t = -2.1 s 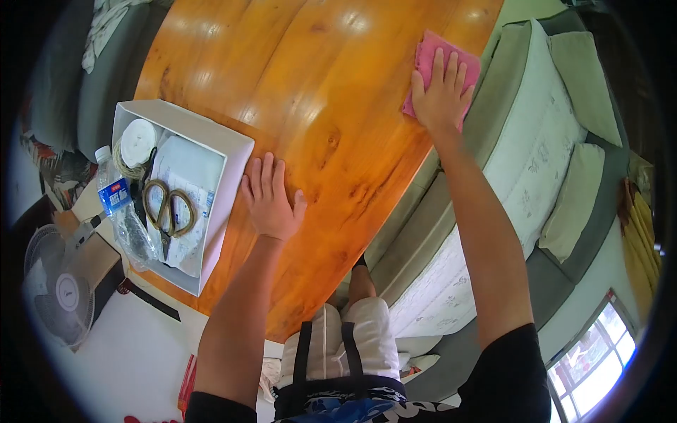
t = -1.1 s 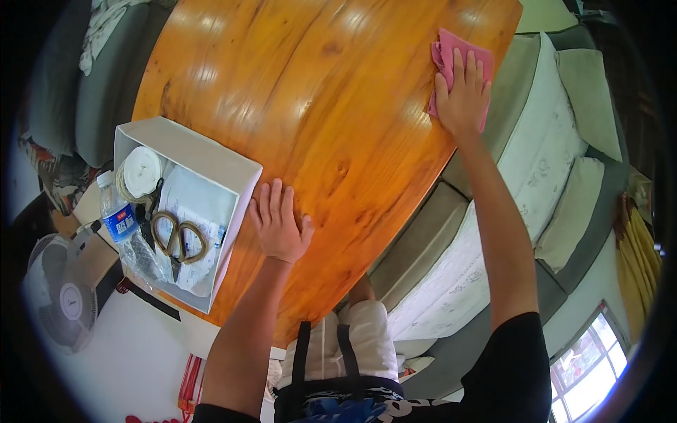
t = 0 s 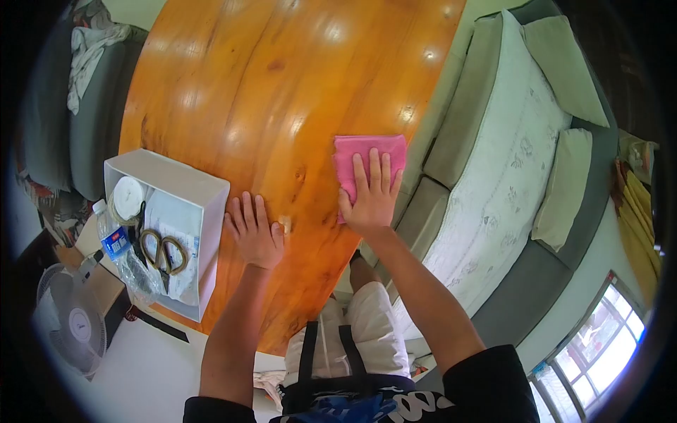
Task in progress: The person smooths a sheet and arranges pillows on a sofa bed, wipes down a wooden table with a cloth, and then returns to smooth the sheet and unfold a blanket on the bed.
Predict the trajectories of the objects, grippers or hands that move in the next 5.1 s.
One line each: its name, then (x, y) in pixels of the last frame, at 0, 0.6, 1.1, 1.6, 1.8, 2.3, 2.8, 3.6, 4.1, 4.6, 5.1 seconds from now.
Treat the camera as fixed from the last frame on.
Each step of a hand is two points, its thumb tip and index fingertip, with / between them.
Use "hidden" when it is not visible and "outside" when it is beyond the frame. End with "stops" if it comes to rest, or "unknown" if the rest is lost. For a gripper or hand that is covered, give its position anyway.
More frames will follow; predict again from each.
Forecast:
pink cleaning cloth: (369, 171) (411, 84) outside outside outside outside outside outside (433, 22) (403, 60) (346, 116)
left hand: (273, 222)/(256, 196) (336, 114)/(331, 82) (358, 44)/(353, 18) stops
right hand: (344, 190)/(356, 156) (387, 97)/(401, 64) outside outside outside outside outside outside (411, 31)/(417, 9) (395, 76)/(389, 53) (389, 108)/(368, 95)

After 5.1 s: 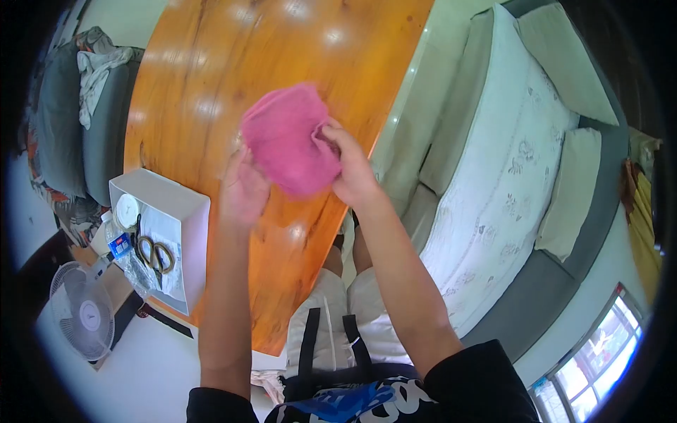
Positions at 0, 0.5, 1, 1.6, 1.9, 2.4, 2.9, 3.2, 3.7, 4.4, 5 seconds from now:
pink cleaning cloth: (290, 140) (301, 174) stops
left hand: (245, 143)/(260, 130) (410, 220)/(422, 205) (464, 259)/(477, 254) (400, 283)/(408, 288) (430, 301)/(438, 305) (385, 337)/(388, 341) (435, 311)/(442, 315) (463, 285)/(472, 286) (501, 214)/(510, 215) (493, 127)/(502, 121) (466, 234)/(476, 235)
right hand: (326, 129)/(311, 117) (416, 241)/(419, 230) (468, 269)/(480, 266) (404, 296)/(417, 291) (423, 314)/(433, 316) (387, 340)/(389, 345) (394, 340)/(396, 346) (432, 324)/(436, 329) unknown

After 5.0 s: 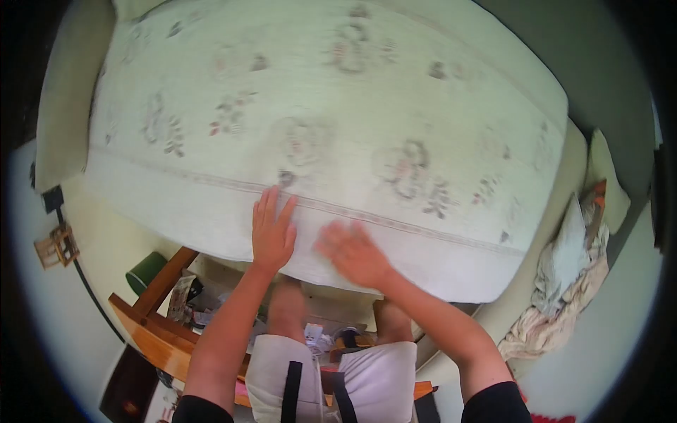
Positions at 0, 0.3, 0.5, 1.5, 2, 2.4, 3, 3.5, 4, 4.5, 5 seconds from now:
left hand: (290, 225)/(292, 198) (422, 222)/(434, 199) (459, 234)/(474, 216) (494, 218)/(504, 199) (622, 222)/(633, 183) (614, 227)/(626, 194) (556, 208)/(566, 187) (412, 124)/(407, 97) (410, 124)/(400, 96) (408, 123)/(394, 96) (411, 135)/(410, 108)
right hand: (337, 260)/(320, 241) (474, 234)/(488, 215) (494, 259)/(508, 246) (509, 229)/(524, 218) (505, 234)/(521, 223) (500, 244)/(514, 230) (503, 245)/(517, 232) (525, 184)/(541, 176) (460, 206)/(462, 172) (507, 125)/(518, 111) (492, 183)/(506, 166)

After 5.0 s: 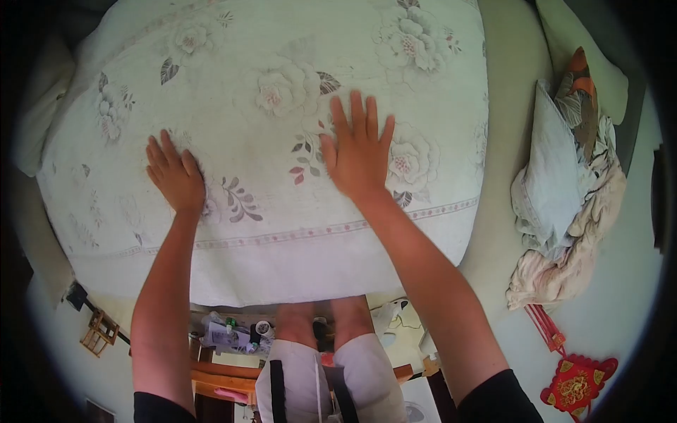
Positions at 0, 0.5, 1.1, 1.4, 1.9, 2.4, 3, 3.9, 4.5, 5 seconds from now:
left hand: (183, 152)/(163, 131) (284, 271)/(261, 249) (236, 272)/(233, 247) (174, 262)/(163, 241) (134, 271)/(120, 257) (160, 259)/(140, 243) (431, 257)/(448, 235) (469, 223)/(469, 213) (432, 257)/(455, 245) (263, 255)/(271, 234)
right hand: (326, 138)/(337, 101) (340, 226)/(342, 192) (332, 232)/(350, 208) (253, 222)/(267, 200) (136, 222)/(126, 198) (182, 280)/(165, 267) (443, 240)/(461, 222) (461, 233)/(468, 224) (448, 270)/(463, 259) (366, 217)/(388, 195)

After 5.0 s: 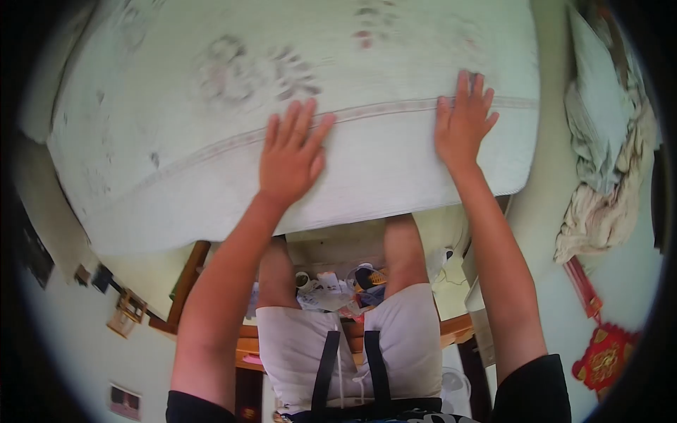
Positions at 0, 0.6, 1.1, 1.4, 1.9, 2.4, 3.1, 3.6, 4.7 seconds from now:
left hand: (317, 152)/(330, 117) (165, 218)/(148, 202) (140, 248)/(129, 243) (153, 260)/(140, 254) (217, 178)/(199, 148) (456, 114)/(469, 75) (422, 74)/(434, 33) (433, 203)/(451, 177) (608, 111)/(607, 106)
right hand: (440, 101)/(461, 75) (171, 184)/(154, 158) (146, 240)/(131, 225) (174, 277)/(158, 266) (272, 121)/(256, 87) (519, 133)/(536, 119) (517, 70)/(530, 49) (455, 196)/(453, 171) (606, 121)/(607, 117)

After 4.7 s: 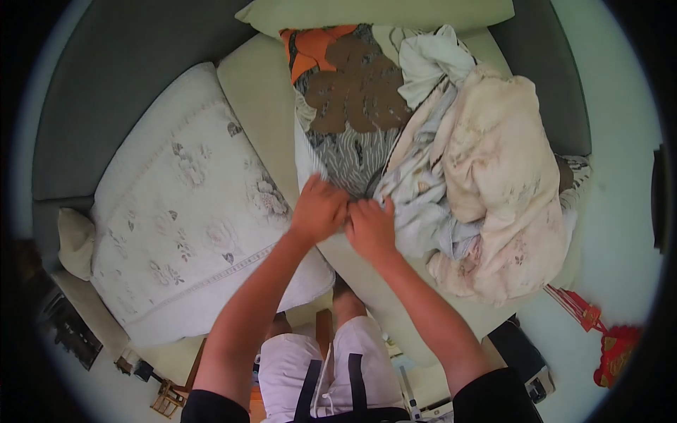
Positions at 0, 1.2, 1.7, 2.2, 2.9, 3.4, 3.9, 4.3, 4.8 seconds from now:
orange, brown and grey patterned pillow: (349, 106) (339, 109) (259, 132) (210, 183) (370, 15) stops
pale pink floral blanket: (502, 185) (502, 185) (502, 185) (502, 185) (502, 185) (487, 216) (337, 316) (166, 310) (282, 216)
pale blue quilted cover: (344, 203) (371, 241) (371, 241) (371, 241) (371, 241) (371, 241) hidden hidden hidden
left hand: (343, 206)/(344, 200) (272, 209)/(273, 220) (208, 323)/(210, 315) (186, 296)/(197, 267) (458, 218)/(477, 166) (420, 231)/(433, 213) (151, 375)/(148, 369) (117, 334)/(109, 328) (221, 303)/(201, 282)
right hand: (349, 217)/(352, 211) (317, 261)/(355, 215) (234, 288)/(251, 258) (220, 284)/(192, 260) (474, 224)/(518, 201) (431, 271)/(430, 289) (195, 327)/(207, 317) (102, 333)/(83, 323) (311, 276)/(304, 252)

